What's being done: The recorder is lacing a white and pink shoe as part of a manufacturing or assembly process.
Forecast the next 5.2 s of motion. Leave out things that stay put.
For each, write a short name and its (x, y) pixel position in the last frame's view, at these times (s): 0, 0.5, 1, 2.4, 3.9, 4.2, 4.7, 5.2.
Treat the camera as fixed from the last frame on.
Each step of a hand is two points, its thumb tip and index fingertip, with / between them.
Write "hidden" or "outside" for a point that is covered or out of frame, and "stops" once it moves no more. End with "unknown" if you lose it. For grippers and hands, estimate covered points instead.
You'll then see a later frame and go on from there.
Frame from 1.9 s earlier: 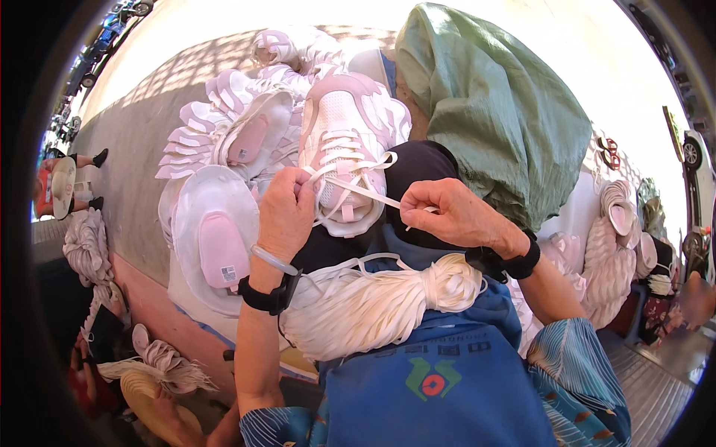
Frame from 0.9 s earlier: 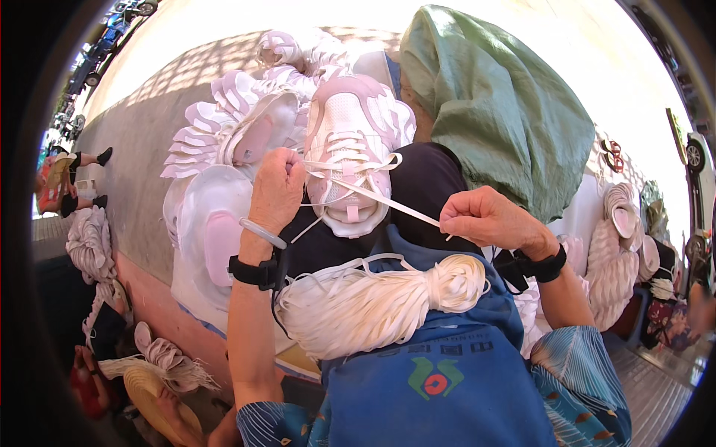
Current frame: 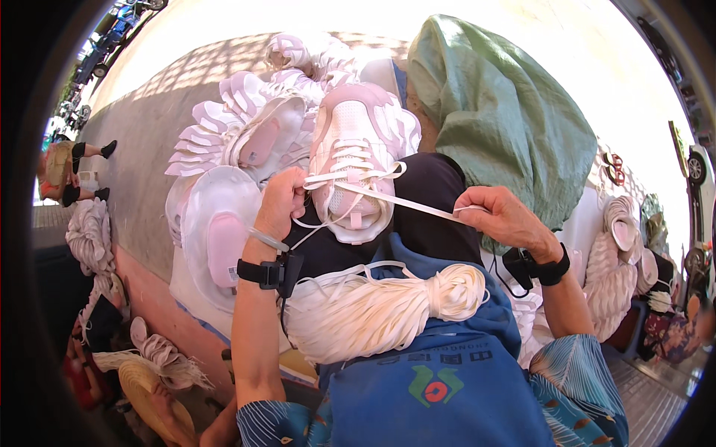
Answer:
left hand: (300, 176)/(303, 183) (299, 166)/(302, 173) (281, 184)/(287, 174) (296, 202)/(293, 203) (314, 195)/(313, 198) (321, 193)/(318, 193) (324, 199)/(317, 190) (326, 201)/(319, 187)
right hand: (461, 217)/(460, 219) (432, 213)/(427, 211) (422, 211)/(413, 210) (396, 199)/(394, 195) (394, 190)/(400, 193) (391, 202)/(393, 199) (390, 200)/(391, 193) (382, 211)/(397, 192)

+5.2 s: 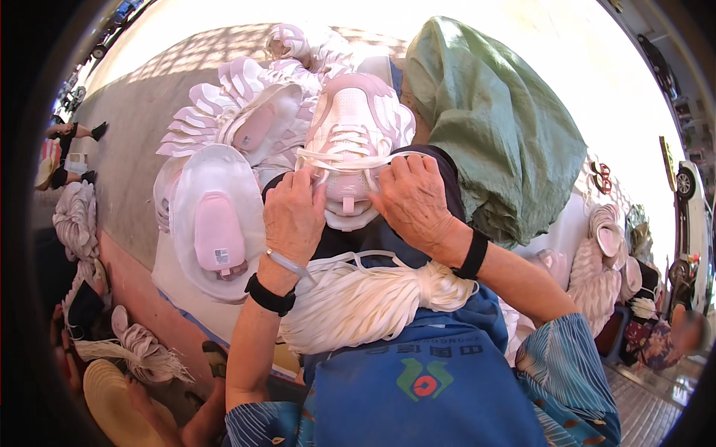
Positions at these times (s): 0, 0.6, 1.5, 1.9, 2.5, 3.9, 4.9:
white and pink laced shoe upper: (351, 149) (353, 147) (353, 145) (354, 144) (356, 144) (336, 153) (341, 152)
white shoelace: (348, 161) (349, 159) (349, 158) (348, 159) (351, 160) (331, 161) (342, 151)
left hand: (318, 186)/(312, 172) (321, 190)/(331, 179) (368, 185)/(363, 176) (366, 184)/(362, 177) (300, 146)/(306, 158) (341, 203)/(343, 201) (355, 218)/(346, 208)
right hand: (373, 199)/(389, 181) (382, 193)/(393, 185) (378, 192)/(385, 182) (382, 190)/(390, 178) (383, 190)/(393, 156) (363, 160)/(360, 149) (363, 129)/(367, 124)

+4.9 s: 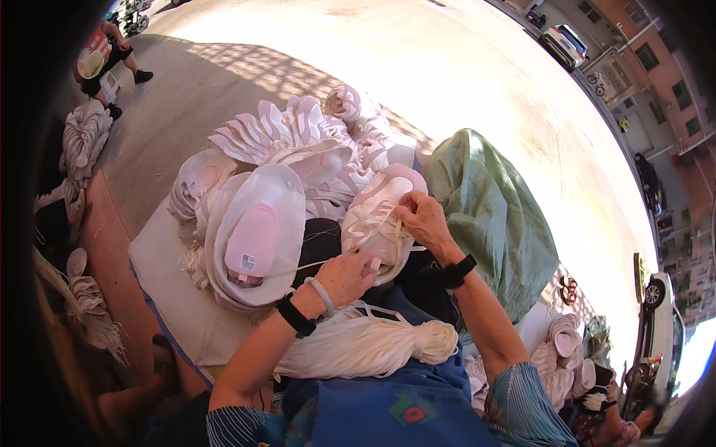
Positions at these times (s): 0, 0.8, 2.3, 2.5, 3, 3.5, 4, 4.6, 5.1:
white and pink laced shoe upper: (380, 220) (392, 224) (300, 226) stops
left hand: (372, 276)/(365, 266) (370, 301)/(365, 282) (251, 243)/(245, 236) (369, 256)/(368, 220) (373, 270)/(386, 213) (340, 258)/(351, 215) (349, 266)/(356, 235) (359, 283)/(349, 251) (360, 274)/(344, 241)
right hand: (401, 208)/(403, 205) (410, 228)/(414, 228) (397, 241)/(411, 228) (393, 253)/(414, 234) (405, 250)/(416, 231) (409, 255)/(407, 236) (399, 234)/(381, 232) (395, 225)/(380, 227) (386, 227)/(376, 230)

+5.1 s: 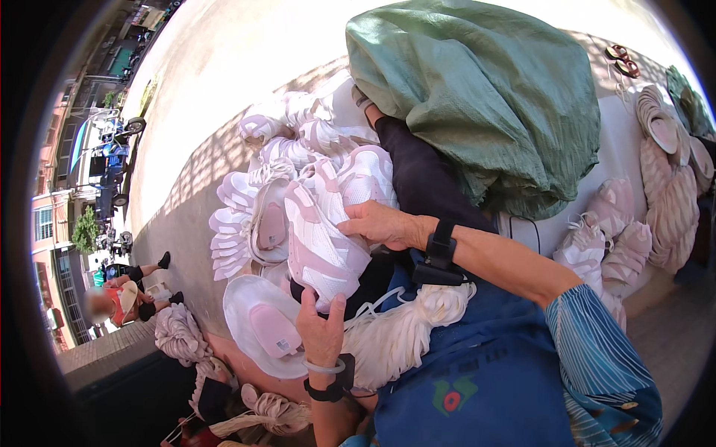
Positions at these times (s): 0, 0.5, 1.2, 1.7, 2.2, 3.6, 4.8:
stack of unlaced white and pink shoe uppers: (336, 221) (323, 225) (318, 249) (333, 250) (335, 244) (339, 222) (352, 222)
left hand: (344, 299)/(316, 280) (322, 305)/(308, 285) (322, 340)/(306, 316) (356, 342)/(344, 326) (367, 327)/(356, 314) (371, 279)/(310, 236) (387, 280)/(334, 242)
right hand: (337, 231)/(337, 236) (317, 241)/(321, 250) (351, 243)/(368, 192) (376, 227)/(376, 178) (388, 230)/(370, 181) (371, 260)/(349, 207) (397, 241)/(382, 216)

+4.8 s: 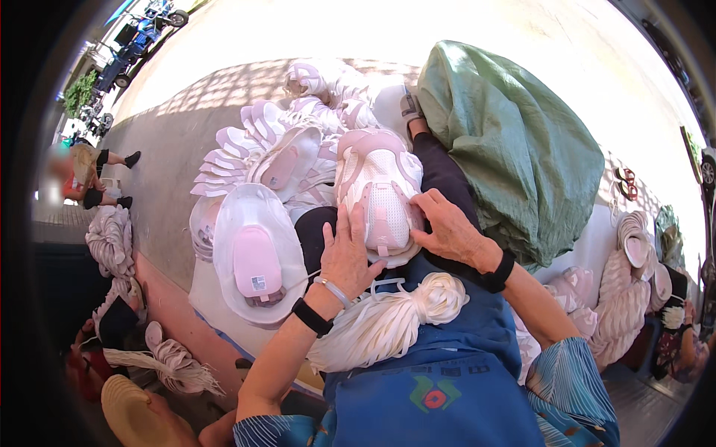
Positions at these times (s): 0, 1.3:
left hand: (378, 264)/(352, 204) (421, 333)/(423, 289)
right hand: (413, 228)/(410, 200) (462, 289)/(455, 285)

